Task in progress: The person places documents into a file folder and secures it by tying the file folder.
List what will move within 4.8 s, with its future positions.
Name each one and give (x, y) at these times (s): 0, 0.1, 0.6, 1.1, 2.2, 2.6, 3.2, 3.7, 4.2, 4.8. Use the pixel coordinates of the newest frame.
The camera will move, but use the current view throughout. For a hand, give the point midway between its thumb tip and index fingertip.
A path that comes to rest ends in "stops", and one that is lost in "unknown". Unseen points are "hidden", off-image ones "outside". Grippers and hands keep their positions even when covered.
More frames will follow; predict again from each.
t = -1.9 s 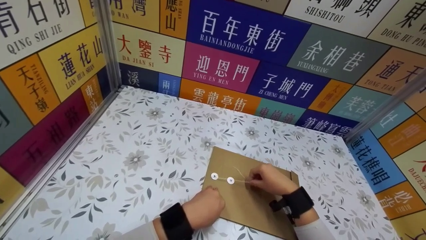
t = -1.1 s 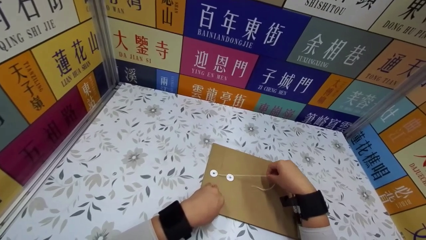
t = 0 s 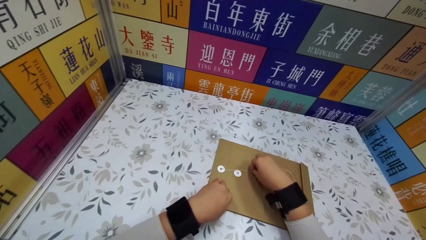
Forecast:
thin white folder string: (248, 171) (247, 170) (247, 168) (246, 167) (240, 177) (237, 179) (229, 180) (229, 182) (229, 180) (232, 180)
left hand: (226, 196) (227, 196) (227, 196) (227, 196) (227, 197) (227, 196) (227, 197) (226, 199) (226, 199) (230, 180)
right hand: (256, 167) (256, 166) (257, 164) (256, 164) (251, 187) (245, 190) (231, 183) (247, 160) (236, 155) (238, 157)

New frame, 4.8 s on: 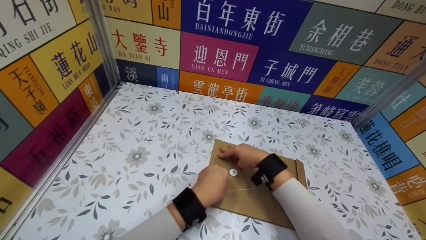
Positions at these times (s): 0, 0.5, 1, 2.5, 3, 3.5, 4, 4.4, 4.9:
brown paper file folder: (256, 182) (256, 182) (257, 182) (256, 182) (261, 187) (254, 201) (257, 198) (260, 193) (262, 193)
thin white folder string: (228, 180) (229, 178) (233, 179) (206, 176) (209, 177) (212, 174) (215, 174) (224, 178) (221, 166)
left hand: (226, 179) (227, 181) (232, 181) (195, 171) (203, 166) (213, 162) (214, 163) (222, 177) (226, 188)
right hand: (234, 157) (230, 160) (232, 160) (230, 159) (232, 168) (227, 178) (229, 175) (232, 170) (233, 167)

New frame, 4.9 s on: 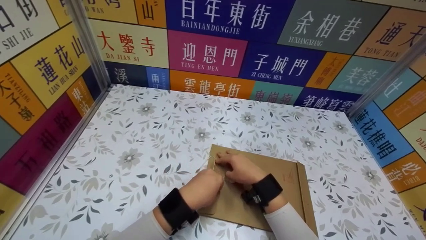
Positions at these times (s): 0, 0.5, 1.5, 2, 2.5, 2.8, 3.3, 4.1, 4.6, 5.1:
brown paper file folder: (256, 189) (255, 188) (255, 188) (255, 187) (255, 187) (256, 187) (246, 172) stops
thin white folder string: (213, 163) (213, 165) (212, 167) (214, 168) (217, 168) (226, 167) (227, 159) (226, 170) (218, 171) (221, 177)
left hand: (219, 186) (219, 194) (220, 196) (219, 196) (217, 198) (217, 197) (210, 191) stops
right hand: (226, 163) (222, 158) (219, 161) (221, 165) (226, 166) (237, 159) (242, 153) (238, 176) (222, 181) (233, 162)

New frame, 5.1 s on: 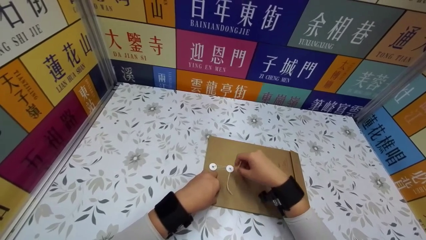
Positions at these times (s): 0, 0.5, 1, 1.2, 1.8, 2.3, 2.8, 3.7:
thin white folder string: (228, 180) (228, 180) (228, 172) (228, 172) (228, 173) (229, 180) (222, 171) (225, 170)
left hand: (216, 192) (217, 190) (227, 177) (227, 177) (225, 177) (227, 177) (230, 184) (224, 177)
right hand: (240, 165) (229, 155) stops

